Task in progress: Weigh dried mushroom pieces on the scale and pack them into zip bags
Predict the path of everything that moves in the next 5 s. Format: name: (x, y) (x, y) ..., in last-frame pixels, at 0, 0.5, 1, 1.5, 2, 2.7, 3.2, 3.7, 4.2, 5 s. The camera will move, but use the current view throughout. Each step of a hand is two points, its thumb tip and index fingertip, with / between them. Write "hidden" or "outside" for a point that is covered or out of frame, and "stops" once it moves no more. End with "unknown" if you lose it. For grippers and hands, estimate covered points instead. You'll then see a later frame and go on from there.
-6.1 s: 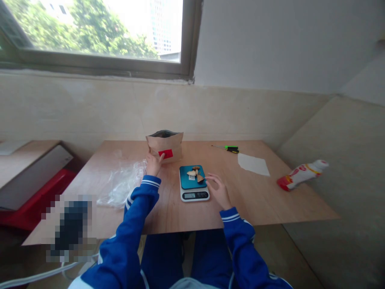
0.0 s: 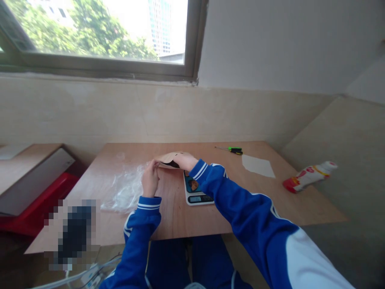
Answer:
brown paper pouch with red label: (170, 160) (171, 160) (170, 160) (174, 158) (172, 155) (172, 154) (172, 152) (171, 150) (172, 153) (168, 178)
thin dark mushroom slice: hidden hidden hidden (195, 151) (208, 173) (205, 170) (229, 186) (233, 199) (231, 201) (235, 205)
left hand: (157, 164)/(162, 164) (158, 166)/(164, 165) (158, 164)/(162, 162) (158, 160)/(161, 160) (155, 154)/(158, 153) (156, 153)/(158, 154) (154, 150)/(156, 150) (160, 151)/(154, 146) (160, 168)/(155, 161) (156, 188)/(157, 179)

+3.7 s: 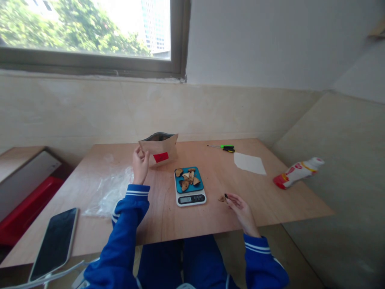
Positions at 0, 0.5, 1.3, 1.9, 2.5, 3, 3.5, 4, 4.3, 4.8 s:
brown paper pouch with red label: (159, 150) (161, 153) (157, 180) (156, 175) (151, 147) (151, 149) (160, 153) (158, 159) stops
round dark mushroom piece: hidden hidden (181, 166) (186, 161) (187, 159) (179, 173) stops
left hand: (148, 152)/(142, 146) (148, 169)/(143, 162) (145, 190)/(146, 181) (149, 192)/(152, 185) (149, 140)/(127, 128) (145, 147)/(140, 146) (145, 157)/(148, 153) (142, 169)/(149, 162) (133, 177)/(133, 170) (137, 186)/(139, 185)
right hand: (227, 199)/(227, 195) (224, 200)/(224, 196) (174, 195)/(170, 188) (190, 161)/(188, 160) (187, 164)/(185, 159) (186, 167)/(179, 164) (220, 184)/(214, 182) (228, 196)/(223, 193) (226, 202)/(221, 199) (207, 211)/(200, 210)

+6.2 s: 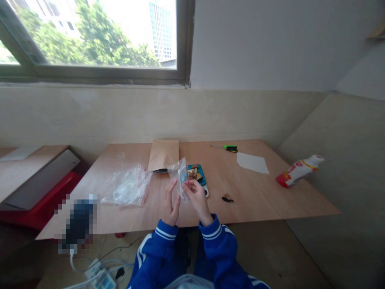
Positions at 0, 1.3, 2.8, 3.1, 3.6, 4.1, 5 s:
left hand: (177, 195)/(174, 181) (167, 177)/(169, 173) (168, 182)/(169, 176) (167, 183)/(169, 176) (166, 183)/(167, 176) stops
right hand: (182, 184)/(185, 186) (199, 175)/(202, 173) (187, 185)/(189, 176) (191, 172)/(199, 166) (189, 176)/(194, 167) (196, 177)/(197, 171) (192, 174)/(194, 171)

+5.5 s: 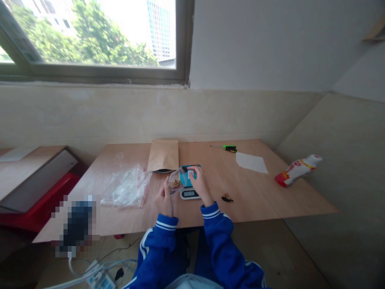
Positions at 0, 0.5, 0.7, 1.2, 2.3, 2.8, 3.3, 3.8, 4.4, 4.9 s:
clear zip bag: (176, 181) (160, 180) (162, 182) (172, 182) hidden (174, 183) (177, 183) (182, 184) (185, 185) (189, 188)
bunch of dried mushroom slices: (175, 184) (160, 180) (162, 183) (172, 183) hidden (174, 184) (178, 184) (185, 187) (185, 188) (188, 189)
left hand: (166, 183)/(167, 177) (147, 185)/(149, 178) (150, 186)/(152, 178) (162, 186)/(163, 178) unknown
right hand: (191, 172)/(187, 170) (172, 192)/(169, 186) (174, 188)/(172, 185) (181, 177)/(181, 170) (189, 167)/(186, 164) (187, 168)/(185, 162) (189, 176)/(186, 173) (195, 171)/(195, 172) (204, 174)/(204, 175) (212, 176)/(208, 179)

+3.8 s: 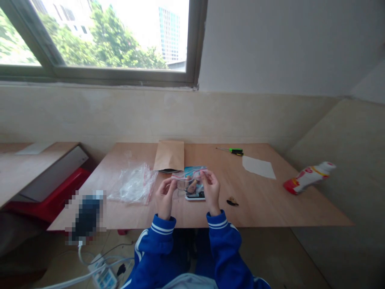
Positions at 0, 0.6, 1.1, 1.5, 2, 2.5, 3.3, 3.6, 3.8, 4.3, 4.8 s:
clear zip bag: (188, 184) (191, 185) (194, 188) (195, 189) (195, 189) (194, 189) (192, 188) (192, 191) (192, 191) (193, 193) (194, 194)
bunch of dried mushroom slices: (191, 187) (191, 188) (194, 189) (194, 191) (195, 191) (194, 191) (192, 189) (191, 193) (192, 192) (193, 194) (194, 196)
left hand: (175, 182)/(175, 180) (171, 179)/(171, 178) (174, 178)/(174, 179) (174, 176)/(173, 176) (176, 177)/(176, 178) (175, 177)/(177, 180) (176, 180)/(176, 182) (184, 186)/(184, 187) (185, 187)/(185, 187) (189, 187)/(188, 186) (192, 188)/(190, 189)
right hand: (201, 172)/(201, 173) (210, 175)/(209, 176) (218, 178)/(213, 180) (217, 179)/(212, 180) (219, 178)/(212, 181) (211, 180)/(208, 179) (209, 181)/(208, 178) (197, 186)/(195, 181) (196, 185)/(195, 185) (195, 185)/(195, 187) (197, 186)/(194, 191)

